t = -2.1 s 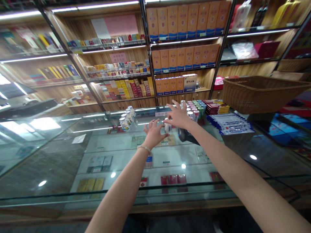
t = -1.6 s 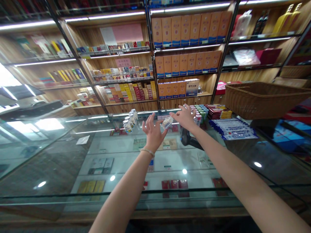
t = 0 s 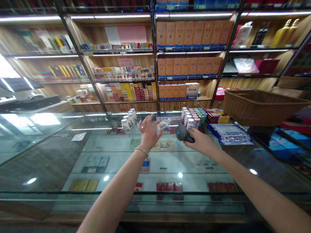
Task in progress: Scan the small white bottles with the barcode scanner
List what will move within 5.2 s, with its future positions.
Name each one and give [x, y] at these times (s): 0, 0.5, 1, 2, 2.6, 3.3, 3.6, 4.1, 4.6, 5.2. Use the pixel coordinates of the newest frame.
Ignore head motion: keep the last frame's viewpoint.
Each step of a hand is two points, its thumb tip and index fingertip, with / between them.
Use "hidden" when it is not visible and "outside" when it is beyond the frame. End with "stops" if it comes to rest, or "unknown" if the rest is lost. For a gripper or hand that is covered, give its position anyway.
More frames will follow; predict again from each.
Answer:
black handheld barcode scanner: [186, 136] [184, 134] [184, 138] [185, 138] [187, 138] [186, 141] [186, 141] [186, 141] [184, 145] [184, 145]
right hand: [185, 141]/[186, 138] [181, 141]/[178, 139] [179, 146]/[177, 138] [180, 145]/[179, 136] [190, 144]/[188, 133] [189, 148]/[185, 135] [187, 147]/[184, 138] [187, 147]/[185, 137] [183, 142]/[186, 131] [164, 114]/[169, 117]

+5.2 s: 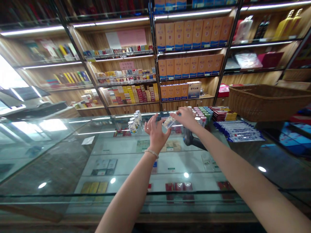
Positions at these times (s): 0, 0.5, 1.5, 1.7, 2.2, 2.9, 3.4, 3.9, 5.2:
small white bottle with yellow-green label: [169, 122] [172, 122] [162, 122] [157, 129] [150, 139] [138, 137] [130, 136] [130, 134] [129, 131]
left hand: [168, 128]/[165, 122] [173, 128]/[165, 119] [164, 128]/[159, 126] [160, 134]/[155, 133] [155, 145]/[149, 144] [142, 143]/[137, 143] [134, 141]/[130, 141] [134, 139]/[130, 138] [128, 138]/[128, 135]
right hand: [171, 113]/[175, 116] [171, 114]/[172, 113] [170, 120]/[163, 115] [166, 125]/[158, 122] [162, 137]/[150, 133] [150, 136]/[138, 131] [142, 135]/[130, 130] [141, 135]/[130, 128] [139, 139]/[135, 136]

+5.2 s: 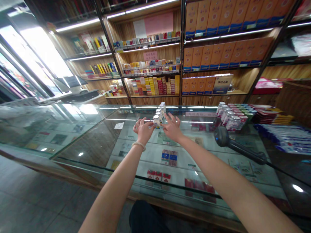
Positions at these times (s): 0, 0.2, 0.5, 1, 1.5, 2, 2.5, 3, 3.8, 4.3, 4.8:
small white bottle with magenta label: [232, 123] [232, 123] [232, 123] [232, 123] [232, 123] [232, 123] [232, 123] [232, 123] [231, 117] [233, 116] [222, 116]
left hand: [153, 126]/[153, 124] [154, 127]/[152, 123] [156, 127]/[146, 115] [157, 124]/[150, 113] [179, 122]/[175, 109] [210, 116]/[205, 104] [210, 120]/[206, 109] [209, 122]/[205, 111] [209, 121]/[205, 111] [211, 121]/[207, 111] [220, 125]/[212, 112]
right hand: [164, 129]/[160, 125] [163, 128]/[161, 125] [161, 126]/[162, 115] [163, 126]/[163, 114] [190, 122]/[189, 110] [225, 116]/[225, 103] [235, 119]/[238, 106] [237, 122]/[241, 108] [236, 121]/[232, 112] [238, 117]/[234, 113] [225, 110]/[223, 106]

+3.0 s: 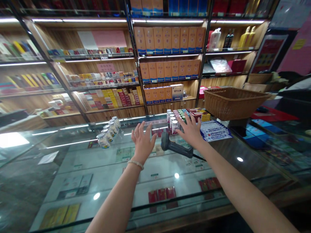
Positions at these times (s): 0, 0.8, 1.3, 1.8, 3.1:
small white bottle with magenta label: [175, 127] [173, 126] [174, 125] [162, 127] [156, 126]
left hand: [155, 134]/[151, 125] [154, 134]/[151, 125] [156, 133]/[152, 124] [162, 135]/[154, 125] [157, 133]/[153, 129]
right hand: [177, 129]/[178, 117] [177, 128]/[174, 121] [177, 125]/[175, 122] [163, 122]/[163, 119] [158, 121]/[155, 113]

